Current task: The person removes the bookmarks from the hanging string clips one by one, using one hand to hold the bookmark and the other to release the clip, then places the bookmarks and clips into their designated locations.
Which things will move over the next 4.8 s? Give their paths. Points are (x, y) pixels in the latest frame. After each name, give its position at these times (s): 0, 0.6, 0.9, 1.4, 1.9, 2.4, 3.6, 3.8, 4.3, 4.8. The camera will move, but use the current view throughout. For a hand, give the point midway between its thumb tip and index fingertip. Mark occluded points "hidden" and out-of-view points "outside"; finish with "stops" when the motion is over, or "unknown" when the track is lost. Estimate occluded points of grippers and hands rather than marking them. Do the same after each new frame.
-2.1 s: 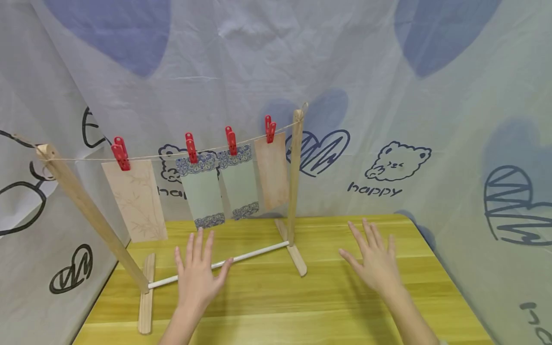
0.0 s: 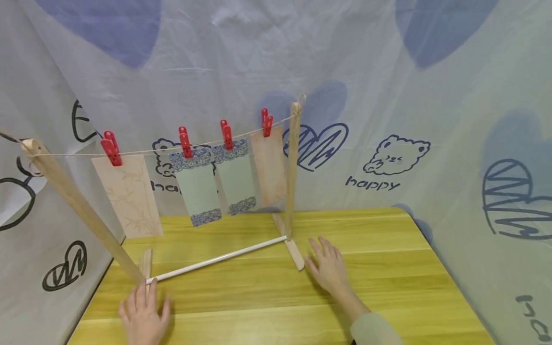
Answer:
beige bamboo-print bookmark: (129, 196) (129, 196) (129, 196) (129, 196) (129, 196) (129, 196) (130, 196) (131, 196) (135, 194) (143, 193)
red clip: (111, 149) (111, 149) (111, 149) (111, 149) (111, 149) (111, 149) (111, 149) (113, 149) (118, 148) (127, 145)
left hand: (166, 282) (162, 288) (160, 292) (159, 294) (155, 294) (153, 294) (152, 293) (153, 292) (156, 290) (160, 287)
right hand: (304, 244) (299, 249) (296, 250) (292, 251) stops

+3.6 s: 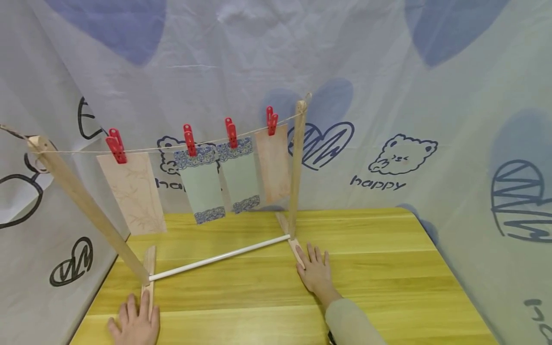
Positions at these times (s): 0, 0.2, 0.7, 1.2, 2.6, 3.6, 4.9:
wooden rack with string and white crossbar: (223, 257) (224, 256) (225, 256) (229, 254) (244, 251) (253, 249) (266, 248)
beige bamboo-print bookmark: (135, 194) (136, 194) (141, 192) (148, 190) (170, 183) (187, 179) (206, 176)
red clip: (116, 147) (119, 146) (124, 145) (133, 143) (160, 138) (180, 134) (201, 132)
left hand: (156, 290) (157, 289) (160, 287) (164, 284) (178, 275) unknown

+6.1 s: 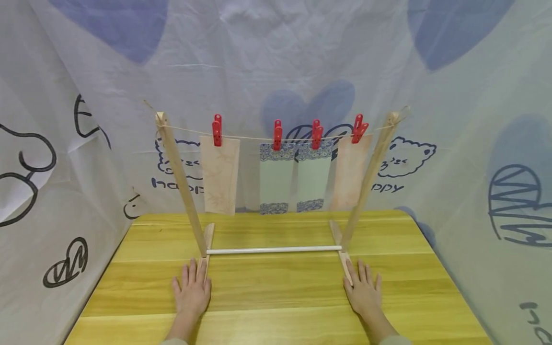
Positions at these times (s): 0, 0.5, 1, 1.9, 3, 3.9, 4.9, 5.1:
beige bamboo-print bookmark: (218, 175) (221, 176) (225, 176) (230, 177) (235, 179) stops
red clip: (215, 131) (219, 131) (222, 131) (228, 133) (233, 134) stops

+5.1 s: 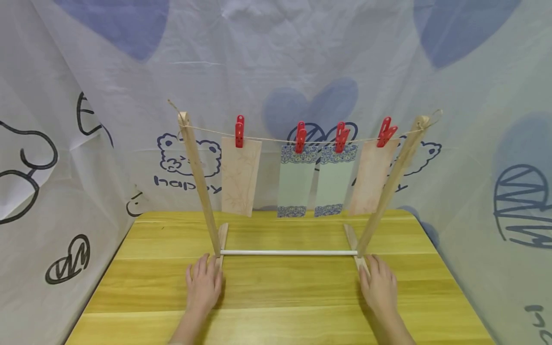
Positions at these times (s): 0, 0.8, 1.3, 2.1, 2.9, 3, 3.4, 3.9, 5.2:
left hand: (220, 258) (217, 242) (217, 232) (221, 222) (220, 211) (220, 210) (221, 204) (221, 200) (225, 194)
right hand: (358, 258) (348, 229) (341, 216) (323, 203) (308, 184) (305, 182) (294, 173) (279, 163) (254, 135)

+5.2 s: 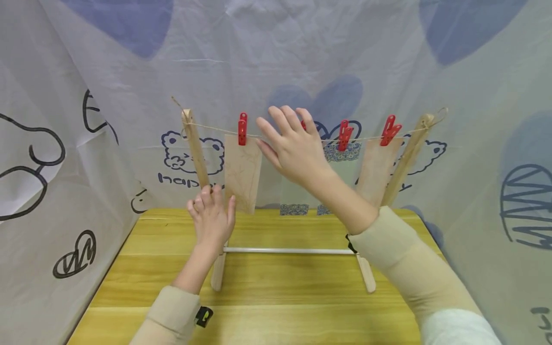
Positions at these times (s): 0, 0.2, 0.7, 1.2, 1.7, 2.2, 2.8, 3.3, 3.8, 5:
right hand: (257, 133) (254, 130) (246, 124) (239, 121) (237, 122) (239, 122) (241, 124) (240, 126) (238, 126) (237, 117)

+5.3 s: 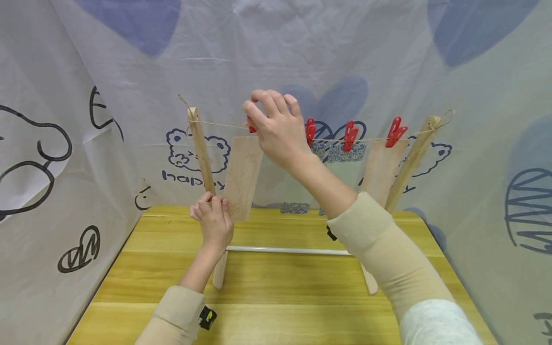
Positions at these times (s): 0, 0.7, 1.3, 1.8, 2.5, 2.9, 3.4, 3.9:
beige bamboo-print bookmark: (242, 178) (242, 178) (239, 179) (236, 180) (231, 184) (225, 186) (221, 188) (212, 190)
red clip: (251, 126) (260, 125) (268, 126) (279, 134) (294, 146) (303, 152) (315, 160) (326, 167)
left hand: (226, 200) (225, 200) (222, 200) (220, 202) (212, 206) (208, 209) (206, 211) (199, 214)
right hand: (246, 113) (254, 115) (262, 123) (273, 131) (290, 144) (298, 151) (309, 158) (322, 165)

